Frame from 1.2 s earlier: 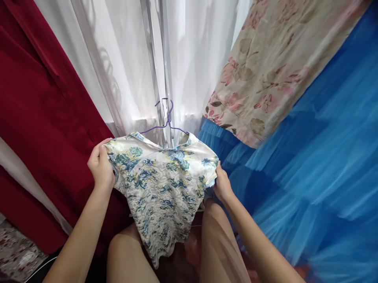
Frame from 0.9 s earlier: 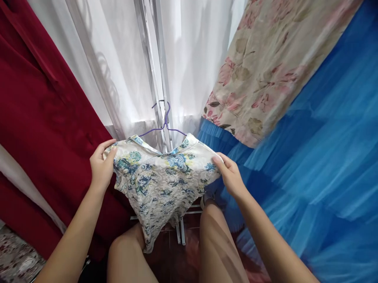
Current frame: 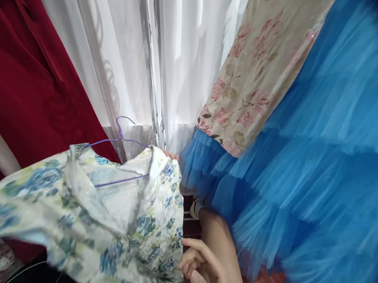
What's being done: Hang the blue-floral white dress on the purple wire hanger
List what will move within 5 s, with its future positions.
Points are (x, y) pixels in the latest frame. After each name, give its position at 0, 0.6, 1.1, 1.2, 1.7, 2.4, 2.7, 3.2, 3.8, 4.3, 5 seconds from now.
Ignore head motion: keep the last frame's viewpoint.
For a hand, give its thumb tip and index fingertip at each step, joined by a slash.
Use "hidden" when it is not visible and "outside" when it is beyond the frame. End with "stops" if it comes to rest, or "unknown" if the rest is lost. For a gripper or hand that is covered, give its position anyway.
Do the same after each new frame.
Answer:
blue-floral white dress: hidden hidden (150, 201) (150, 202) (149, 203) (152, 192) (152, 194) (152, 194) (151, 194) (150, 191) (145, 189)

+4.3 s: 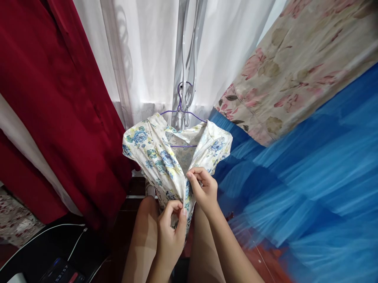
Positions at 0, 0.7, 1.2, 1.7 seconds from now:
blue-floral white dress: (175, 173) (173, 170) (175, 174) (185, 176)
left hand: (184, 212)/(185, 212) (183, 211)/(184, 214) (187, 216)/(188, 218) (187, 126)/(192, 121)
right hand: (189, 175)/(188, 176) (184, 133)/(184, 134) (191, 123)/(191, 124) (194, 131)/(192, 131)

